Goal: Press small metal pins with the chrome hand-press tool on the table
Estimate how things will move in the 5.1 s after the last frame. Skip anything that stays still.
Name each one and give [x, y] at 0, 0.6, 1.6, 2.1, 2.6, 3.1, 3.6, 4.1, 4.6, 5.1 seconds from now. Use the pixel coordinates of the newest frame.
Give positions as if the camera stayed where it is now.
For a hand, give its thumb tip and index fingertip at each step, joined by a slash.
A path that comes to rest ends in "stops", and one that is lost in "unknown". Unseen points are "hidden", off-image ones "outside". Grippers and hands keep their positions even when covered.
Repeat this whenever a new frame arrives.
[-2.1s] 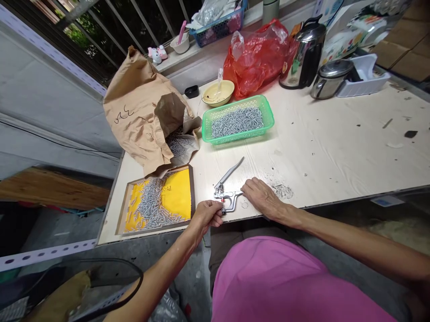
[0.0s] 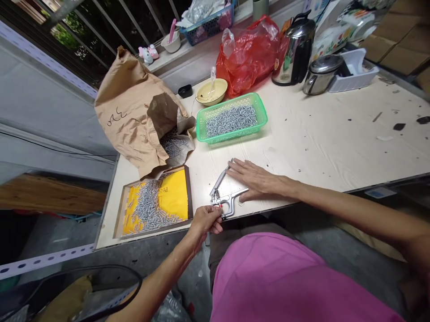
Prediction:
chrome hand-press pliers: [226, 196] [226, 196] [229, 190] [225, 187] [226, 193] [226, 189] [224, 197] [223, 194] stops
small metal pin: hidden hidden hidden hidden hidden hidden hidden hidden [195, 197] [215, 204]
left hand: [227, 209]/[222, 216] [226, 208]/[222, 216] [238, 192]/[234, 185] [238, 195]/[235, 182] [258, 209]/[253, 194] [256, 218]/[252, 207] [184, 194]/[187, 194] [181, 198]/[184, 198] [194, 195]/[195, 195] [217, 200]/[216, 205]
right hand: [241, 201]/[227, 173] [237, 195]/[235, 178] [239, 187]/[240, 185] [238, 184]/[236, 177] [231, 171]/[232, 170] [203, 203]/[207, 206] [229, 149]/[224, 142] [240, 199]/[238, 199] [239, 196]/[240, 197] [240, 195]/[241, 196]

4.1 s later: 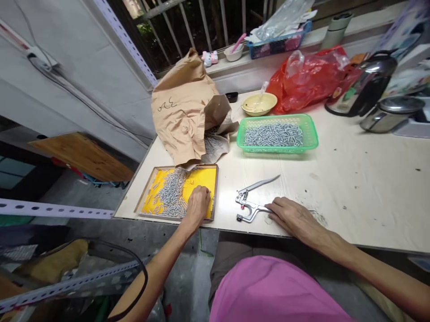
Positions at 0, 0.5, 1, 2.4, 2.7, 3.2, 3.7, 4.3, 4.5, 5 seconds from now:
chrome hand-press pliers: [252, 203] [253, 203] [253, 202] [258, 204] [264, 200] [263, 195] [251, 201] [251, 199] [251, 202] [248, 202]
small metal pin: hidden [226, 197] [244, 210] hidden hidden hidden hidden hidden hidden hidden
left hand: [208, 193]/[210, 194] [225, 194]/[225, 195] [246, 207]/[243, 212] [267, 214]/[267, 195] [268, 209]/[271, 191] [268, 198]/[266, 193] [287, 229]/[285, 209] [289, 238]/[283, 217] [292, 241]/[283, 217] [289, 242]/[279, 228]
right hand: [273, 213]/[268, 213] [271, 210]/[270, 212] [273, 210]/[272, 211] [267, 213]/[267, 194] [277, 208]/[275, 196] [274, 196]/[274, 195] [270, 181]/[271, 182] [240, 219]/[242, 220] [241, 218]/[243, 222] [243, 217]/[243, 222]

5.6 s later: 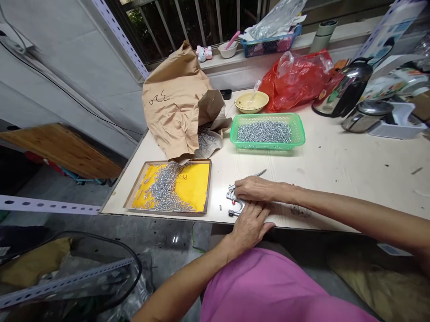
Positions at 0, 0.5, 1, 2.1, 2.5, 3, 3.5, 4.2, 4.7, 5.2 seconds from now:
chrome hand-press pliers: [240, 199] [242, 198] [241, 198] [239, 196] [239, 196] [242, 198] [244, 196] [243, 199] [246, 197] [257, 196]
left hand: [275, 226]/[273, 208] [214, 205]/[213, 204] [208, 213]/[210, 206] [175, 200]/[177, 205] [177, 193]/[178, 197] [236, 199]/[230, 202] [237, 202]/[232, 208] [240, 207]/[230, 214] [235, 202]/[231, 207] [258, 207]/[260, 189]
right hand: [239, 196]/[242, 201] [252, 193]/[248, 196] [255, 201]/[250, 202] [219, 204]/[211, 206] [238, 163]/[235, 163] [262, 204]/[261, 207] [269, 203]/[265, 208] [261, 210]/[254, 180] [261, 204]/[262, 193] [266, 208]/[264, 191]

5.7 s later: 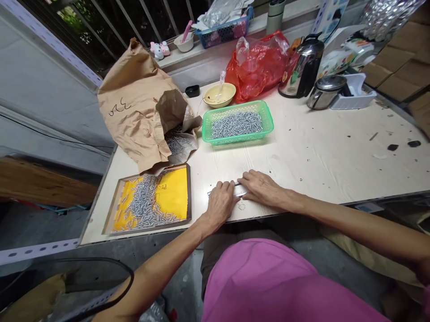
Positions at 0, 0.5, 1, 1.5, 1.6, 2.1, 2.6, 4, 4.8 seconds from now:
chrome hand-press pliers: [235, 191] [223, 201] [220, 202] [215, 212] [214, 208] [205, 214] [205, 214] [224, 203] [224, 203]
left hand: [238, 198]/[236, 189] [259, 218]/[255, 202] [261, 223]/[254, 203] [262, 227]/[254, 205] [261, 225]/[253, 204] [251, 247]/[253, 236] [156, 210]/[160, 209] [220, 210]/[215, 216] [219, 215]/[216, 218]
right hand: [244, 195]/[243, 188] [236, 177]/[239, 177] unknown

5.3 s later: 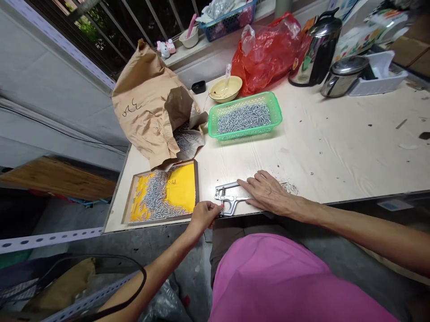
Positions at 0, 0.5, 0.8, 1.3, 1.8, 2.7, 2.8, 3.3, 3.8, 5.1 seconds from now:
chrome hand-press pliers: [230, 197] [242, 194] [241, 190] [236, 185] [228, 194] [225, 197] [227, 199] [227, 199] [227, 199] [228, 195]
left hand: [224, 206]/[220, 213] [243, 201]/[247, 182] [244, 196]/[242, 186] [244, 193]/[241, 181] [265, 214]/[259, 196] [249, 214]/[247, 198] [217, 201]/[218, 194] [163, 197]/[165, 198] [163, 197]/[166, 196] [222, 204]/[220, 209]
right hand: [248, 197]/[239, 182] [253, 204]/[245, 184] [250, 192]/[249, 189] [246, 188]/[243, 178] [238, 169]/[240, 168] [196, 172]/[199, 173] [206, 140]/[209, 139] [236, 170]/[234, 167] [245, 184]/[242, 184] [243, 197]/[241, 197]

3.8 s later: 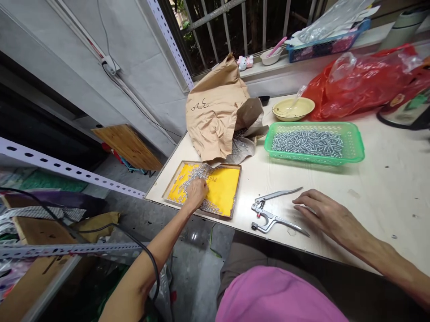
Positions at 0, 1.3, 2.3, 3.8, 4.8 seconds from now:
chrome hand-press pliers: [270, 214] [271, 210] [271, 212] [284, 214] [269, 214]
left hand: [204, 186]/[206, 186] [261, 217]/[257, 221] [264, 220]/[258, 227] [294, 222]/[286, 218] [314, 262]/[311, 240]
right hand: [301, 208]/[295, 206] [290, 220]/[285, 219] [285, 220]/[284, 197] [292, 220]/[297, 223] [278, 205]/[279, 205]

